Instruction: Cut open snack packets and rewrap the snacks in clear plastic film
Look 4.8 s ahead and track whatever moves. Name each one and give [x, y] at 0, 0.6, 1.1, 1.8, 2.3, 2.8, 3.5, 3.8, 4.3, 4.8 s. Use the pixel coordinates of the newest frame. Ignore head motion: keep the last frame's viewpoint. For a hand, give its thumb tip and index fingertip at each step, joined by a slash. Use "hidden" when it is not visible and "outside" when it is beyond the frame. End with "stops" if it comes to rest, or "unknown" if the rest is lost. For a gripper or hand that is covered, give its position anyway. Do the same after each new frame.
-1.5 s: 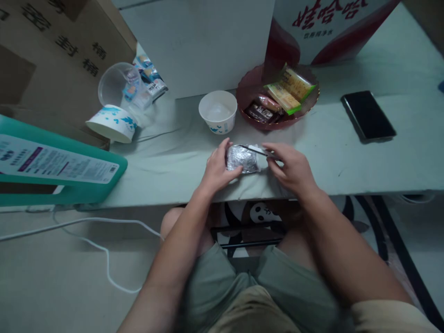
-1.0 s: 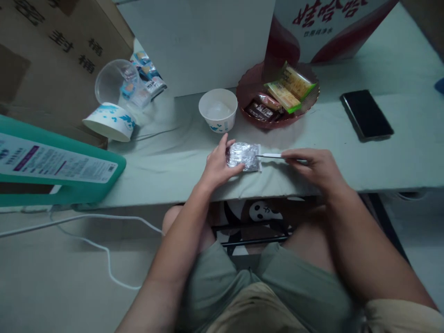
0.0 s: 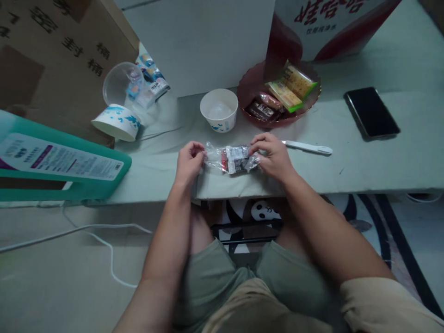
red and clear snack packet: [234, 160] [238, 154] [241, 155] [235, 162] [253, 155] [305, 77] [256, 100] stops
clear plastic film sheet: [228, 160] [238, 154] [244, 158] [234, 178] [232, 178] [251, 176] [243, 180] [253, 172] [247, 160] [248, 149]
left hand: [203, 157]/[203, 150] [228, 162]/[228, 153] [228, 177]/[226, 174] [224, 157]/[222, 160] [216, 147]/[216, 151] [219, 147]/[221, 152] [218, 159]/[221, 155] [211, 152]/[213, 154] [213, 151]/[211, 154] [206, 150]/[203, 145]
right hand: [255, 155]/[246, 157] [257, 160]/[252, 155] [258, 171]/[256, 170] [249, 168]/[245, 159] [246, 162]/[240, 146] [301, 76]/[327, 40] [273, 145]/[270, 146] [300, 127]/[301, 133] [276, 144]/[285, 147] [292, 136]/[291, 133]

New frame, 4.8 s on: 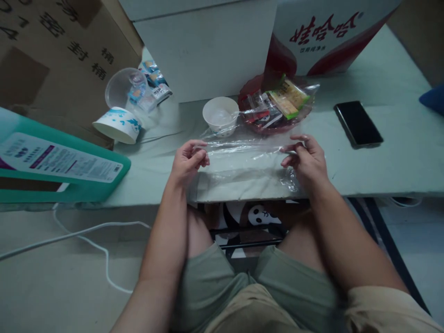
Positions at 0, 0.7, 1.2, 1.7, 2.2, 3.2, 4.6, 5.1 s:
clear plastic film sheet: [250, 153] [246, 160] [249, 167] [232, 174] [239, 192] [246, 171] [251, 165] [246, 171]
left hand: [210, 153]/[206, 148] [195, 138]/[195, 139] [213, 156]/[204, 139] [200, 155]/[202, 149] [219, 166]/[209, 157] [218, 147]/[215, 151] [243, 170]/[242, 163] [228, 146]/[229, 157]
right hand: [290, 142]/[289, 139] [286, 148]/[292, 151] [290, 161]/[293, 135] [270, 189]/[263, 193] [256, 175]/[253, 164] [263, 154]/[266, 154] [261, 158]/[264, 161] [278, 170]/[267, 173]

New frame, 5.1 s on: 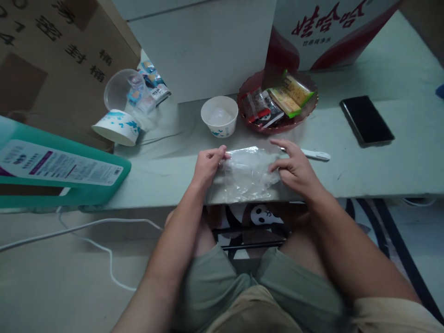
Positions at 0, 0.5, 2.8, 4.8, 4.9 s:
left hand: [227, 148]/[228, 158] [234, 168]/[228, 144] [233, 119]/[232, 114] [143, 131]/[147, 135] [147, 132]/[145, 130]
right hand: [280, 172]/[269, 175] [254, 167]/[262, 167] [241, 155]/[239, 159] [161, 136]/[167, 127] [169, 134]/[175, 124]

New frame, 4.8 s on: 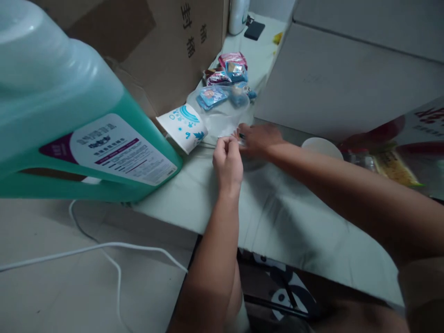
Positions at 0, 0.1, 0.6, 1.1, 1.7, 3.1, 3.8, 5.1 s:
white snack packet: hidden hidden [219, 39] [264, 92] [338, 180] [360, 225] [356, 198] [354, 236]
clear plastic film sheet: hidden hidden [217, 39] [262, 92] [336, 177] [359, 221] [358, 193] [354, 236]
left hand: [234, 138]/[236, 145] [234, 140]/[231, 135] [253, 145]/[255, 152] [258, 145]/[259, 151] [258, 143]/[259, 152] [362, 219]/[325, 188] [364, 243]/[335, 201] [369, 255]/[348, 198]
right hand: [236, 145]/[242, 136] [250, 149]/[255, 139] [232, 49]/[237, 54] unknown

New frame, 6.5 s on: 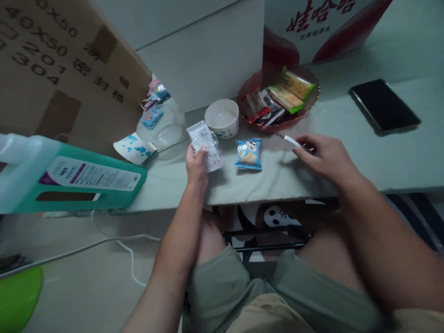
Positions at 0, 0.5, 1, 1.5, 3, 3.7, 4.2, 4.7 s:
white utility knife: [295, 142] [260, 155] [257, 156] [259, 149] [284, 148] [314, 148] stops
white snack packet: [205, 145] [249, 191] [239, 162] [233, 152] [207, 144] [225, 169] [238, 175] [234, 173]
clear plastic film sheet: [205, 145] [250, 193] [239, 163] [233, 152] [207, 143] [218, 167] [238, 163] [226, 168]
left hand: [207, 144]/[199, 141] [251, 191]/[251, 170] [239, 162]/[227, 146] [241, 159]/[225, 143] [208, 146]/[182, 137] [201, 158]/[199, 157] [194, 166]/[189, 159] [197, 156]/[197, 162]
right hand: [288, 148]/[290, 147] [251, 173]/[255, 160] [252, 163]/[259, 166] [250, 153]/[256, 157] [284, 153]/[282, 149] [248, 175]/[229, 164] [287, 138]/[284, 130] [249, 181]/[247, 184]

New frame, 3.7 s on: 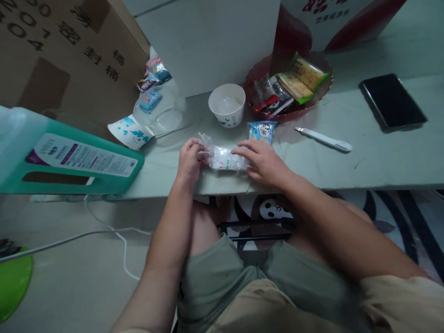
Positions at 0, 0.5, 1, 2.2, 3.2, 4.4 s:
white snack packet: [228, 159] [241, 165] [237, 163] [251, 153] [296, 77] [296, 77]
clear plastic film sheet: [221, 156] [242, 153] [228, 158] [225, 165] [235, 169] [233, 162]
left hand: [204, 146]/[201, 145] [195, 154]/[191, 147] [199, 144]/[199, 149] [201, 146]/[197, 148] [213, 148]/[206, 142] [195, 142]/[193, 140]
right hand: [251, 166]/[232, 154] [296, 128]/[293, 120] [252, 172]/[250, 174] [254, 172]/[247, 144] [255, 202]/[248, 173] [278, 166]/[284, 170]

